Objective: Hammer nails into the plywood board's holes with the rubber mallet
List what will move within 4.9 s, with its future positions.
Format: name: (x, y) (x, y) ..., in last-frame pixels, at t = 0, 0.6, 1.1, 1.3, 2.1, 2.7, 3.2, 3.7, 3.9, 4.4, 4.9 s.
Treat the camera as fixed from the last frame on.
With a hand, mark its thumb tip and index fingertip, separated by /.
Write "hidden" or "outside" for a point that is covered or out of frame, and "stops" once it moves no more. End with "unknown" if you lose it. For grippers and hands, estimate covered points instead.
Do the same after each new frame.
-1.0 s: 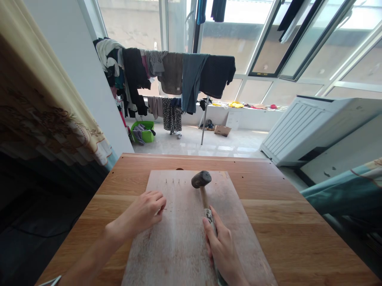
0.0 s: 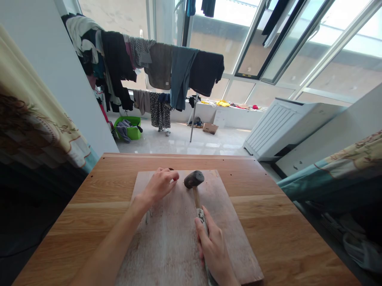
rubber mallet: (198, 203) (197, 202) (193, 197) (193, 197) (192, 199) (193, 199) (197, 200) (201, 203) (201, 202) (205, 202) (206, 202)
left hand: (175, 180)/(177, 182) (173, 181)/(176, 180) (173, 181)/(179, 171) (173, 181)/(179, 171) (172, 182)/(179, 174) (173, 182)/(179, 169) (174, 183)/(179, 167) (144, 215)/(152, 216) (144, 214)/(153, 218) (150, 215)/(153, 219) (153, 220)/(159, 220)
right hand: (197, 217)/(199, 207) (195, 216)/(198, 205) (192, 211)/(194, 198) (192, 211)/(195, 199) (192, 214)/(196, 198) (191, 215)/(194, 199) (196, 214)/(199, 201) (200, 213)/(200, 203) (200, 213)/(200, 203) stops

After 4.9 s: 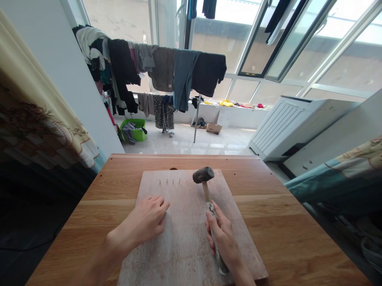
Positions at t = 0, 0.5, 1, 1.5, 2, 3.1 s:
steel nail: hidden (184, 195) (187, 180) stops
left hand: (158, 217)/(163, 217) (181, 195)/(186, 198) (186, 178)/(189, 180) (185, 179)/(189, 181) (184, 179)/(190, 172) (184, 179)/(189, 171)

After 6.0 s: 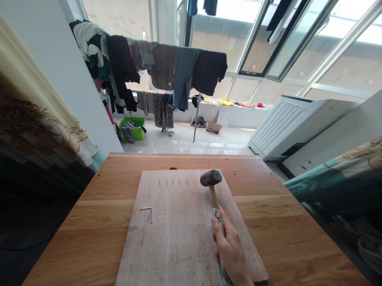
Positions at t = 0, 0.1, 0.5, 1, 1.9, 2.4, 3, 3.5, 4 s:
rubber mallet: (215, 204) (215, 204) (214, 204) (216, 204) (215, 203) (216, 203) (216, 203) (213, 202) (211, 197)
steel nail: (146, 209) (146, 209) (147, 205) (161, 199) (195, 196) (195, 179) stops
right hand: (213, 216)/(213, 207) (214, 216)/(214, 207) (213, 216)/(213, 207) (215, 216)/(215, 207) (214, 215)/(215, 205) (215, 215)/(214, 205) (214, 215)/(214, 206) (213, 212)/(213, 201) (211, 209)/(211, 196)

